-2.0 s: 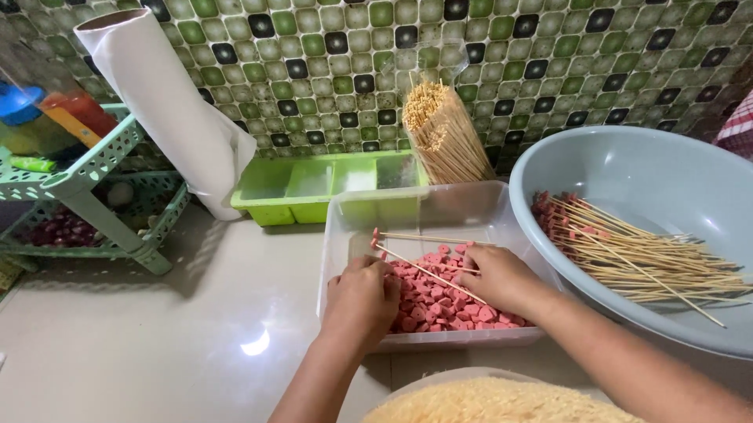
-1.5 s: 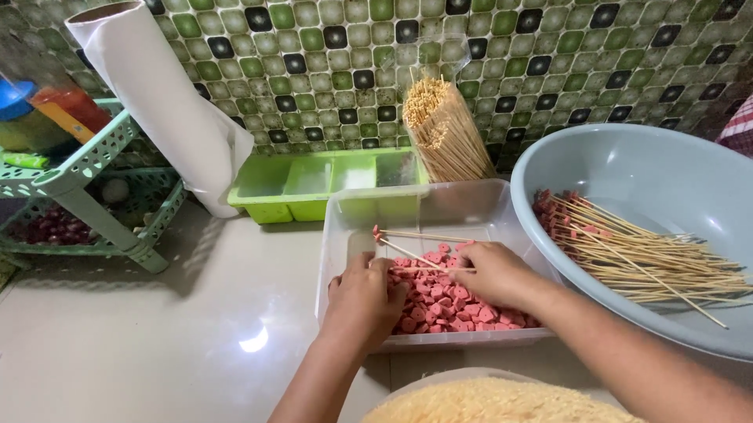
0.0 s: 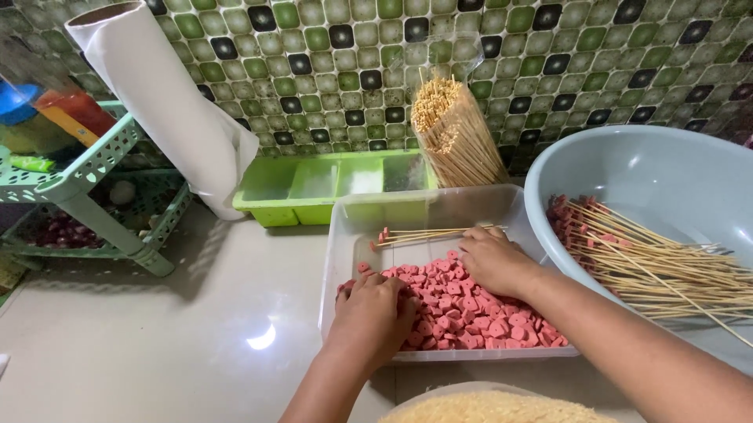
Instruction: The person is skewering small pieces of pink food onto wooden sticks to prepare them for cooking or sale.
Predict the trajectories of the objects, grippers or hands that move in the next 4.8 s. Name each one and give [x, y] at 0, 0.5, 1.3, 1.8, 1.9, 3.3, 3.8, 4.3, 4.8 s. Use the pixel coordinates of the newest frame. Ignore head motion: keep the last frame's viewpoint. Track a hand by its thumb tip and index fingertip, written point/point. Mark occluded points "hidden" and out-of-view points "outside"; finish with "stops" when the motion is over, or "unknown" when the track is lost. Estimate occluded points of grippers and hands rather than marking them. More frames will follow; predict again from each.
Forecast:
left hand: [411, 299]/[401, 300] [435, 276]/[420, 274] [413, 294]/[418, 298] [398, 280]/[387, 270] [410, 278]/[402, 270] [437, 279]/[393, 275] [432, 283]/[418, 286] [417, 338]/[419, 339] [405, 218]/[405, 220]
right hand: [462, 253]/[456, 246] [449, 268]/[450, 271] [452, 315]/[456, 332] [450, 262]/[449, 266] [438, 268]/[435, 271] [462, 274]/[481, 276] [456, 287]/[472, 296] [472, 344]/[476, 348] [489, 329]/[480, 320]

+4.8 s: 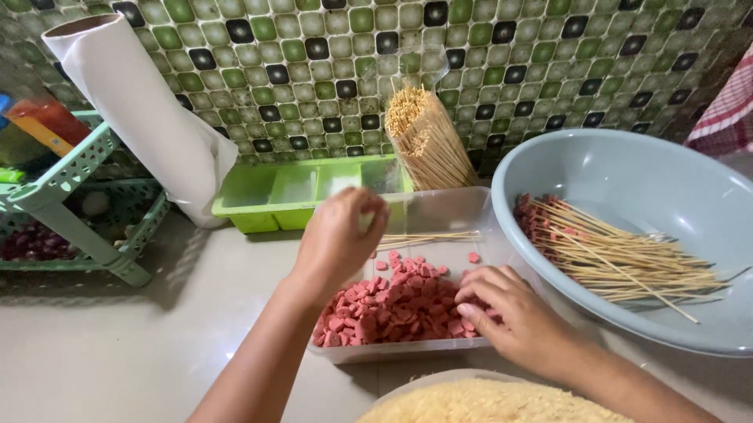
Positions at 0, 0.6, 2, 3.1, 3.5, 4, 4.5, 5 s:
wooden skewer: hidden hidden [477, 225] [419, 260] [424, 268] [425, 268] [431, 268] [435, 267]
left hand: [381, 213]/[381, 216] [410, 107]/[397, 94] [479, 273]/[477, 266] [394, 277]/[392, 265] [382, 255]/[367, 241] [376, 247]/[359, 235] [380, 251]/[373, 228] [386, 266]/[391, 254]
right hand: [462, 312]/[454, 306] [459, 309]/[463, 316] [490, 221]/[451, 245] [475, 292]/[447, 274] [472, 296]/[444, 281] [472, 296]/[446, 280] [470, 294]/[449, 275] [468, 293]/[451, 269]

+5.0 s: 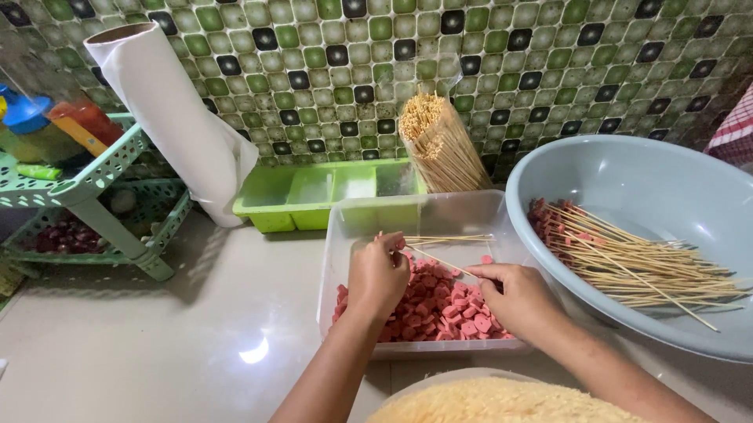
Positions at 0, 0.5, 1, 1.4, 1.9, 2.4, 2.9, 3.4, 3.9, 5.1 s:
wooden skewer: [447, 263] [450, 273] [426, 215] [429, 238] [420, 242] [420, 242] [420, 242] [420, 242] hidden hidden
wooden skewer: hidden hidden hidden hidden hidden hidden hidden [381, 111] [434, 242] [425, 251]
left hand: [399, 261]/[405, 250] [410, 269]/[416, 263] [373, 226]/[377, 238] [375, 227]/[376, 235] [394, 150]/[394, 162] [400, 133]/[403, 143] [381, 133]/[393, 144] [325, 47]/[330, 47] [378, 205]/[392, 209] [382, 248]/[379, 255]
right hand: [480, 287]/[463, 265] [480, 287]/[465, 263] [483, 282]/[466, 260] [480, 283]/[466, 270] [476, 282]/[465, 273] [478, 285]/[466, 275] [478, 284]/[464, 280] [475, 282]/[465, 272] [462, 286]/[462, 229] [479, 288]/[451, 254]

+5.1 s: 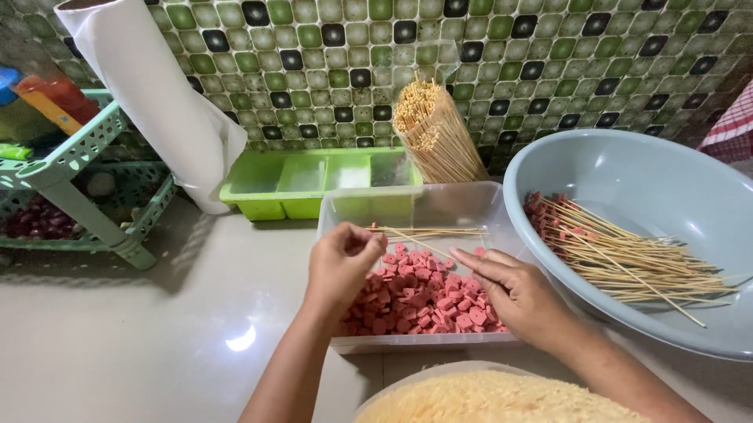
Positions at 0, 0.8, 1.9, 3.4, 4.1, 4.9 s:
wooden skewer: [426, 246] [425, 255] [431, 256] [419, 224] [419, 227] [434, 245]
left hand: [382, 241]/[377, 248] [382, 243]/[370, 219] [379, 254]/[389, 230] [392, 279]/[389, 281] [393, 277]/[389, 281] [393, 285]/[380, 286]
right hand: [480, 285]/[452, 249] [485, 290]/[450, 260] [485, 290]/[452, 260] [458, 242]/[452, 241] [446, 243]/[439, 234] [434, 154]/[414, 125]

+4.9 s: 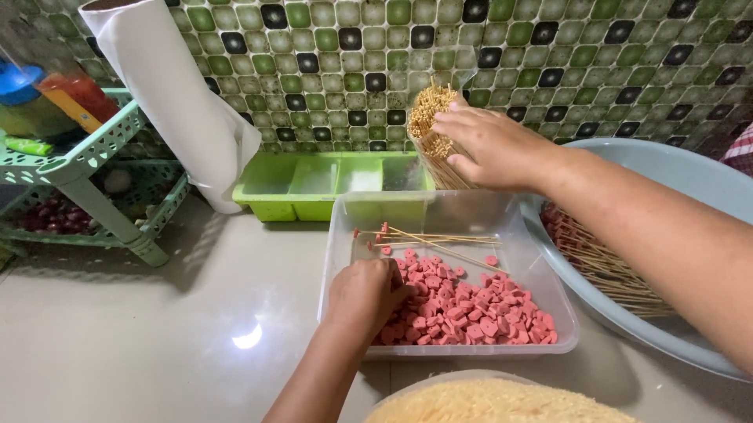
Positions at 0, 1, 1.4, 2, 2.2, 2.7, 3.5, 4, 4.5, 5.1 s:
wooden skewer: hidden hidden [435, 101] [491, 100] [493, 214] [482, 234] [454, 260] [427, 282] [441, 275] [446, 272]
left hand: [406, 294]/[392, 294] [410, 287]/[400, 287] [405, 287]/[402, 285] [399, 263]/[388, 235] [399, 263]/[396, 236] [412, 288]/[431, 272] [407, 263]/[390, 243] [390, 254]/[392, 245] [390, 241]/[389, 238] [397, 255]/[387, 229]
right hand: [453, 162]/[433, 133] [442, 168]/[432, 143] [437, 140]/[430, 107] [530, 104]/outside [524, 204]/[533, 131] [530, 222]/[535, 179] [500, 279]/[478, 271] [495, 307]/[468, 285] [501, 304]/[474, 278] [502, 298]/[478, 272]

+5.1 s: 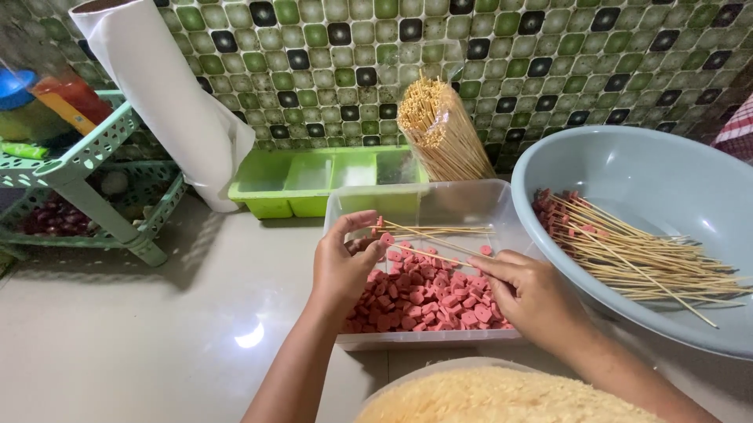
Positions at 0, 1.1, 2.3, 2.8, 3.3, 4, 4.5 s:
wooden skewer: [435, 256] [440, 258] [432, 219] [431, 246] stops
pink sausage slice: [386, 240] hidden [382, 214] [374, 227] stops
left hand: [388, 242]/[377, 217] [393, 254]/[401, 213] [397, 274]/[397, 273] [435, 285]/[400, 278] [431, 285]/[401, 281] [405, 284]/[403, 281] [398, 285]/[403, 270]
right hand: [491, 280]/[467, 256] [493, 280]/[468, 258] [484, 230]/[462, 238] [466, 249]/[454, 254] [454, 243]/[446, 233] [466, 205]/[439, 165] [454, 181]/[427, 136]

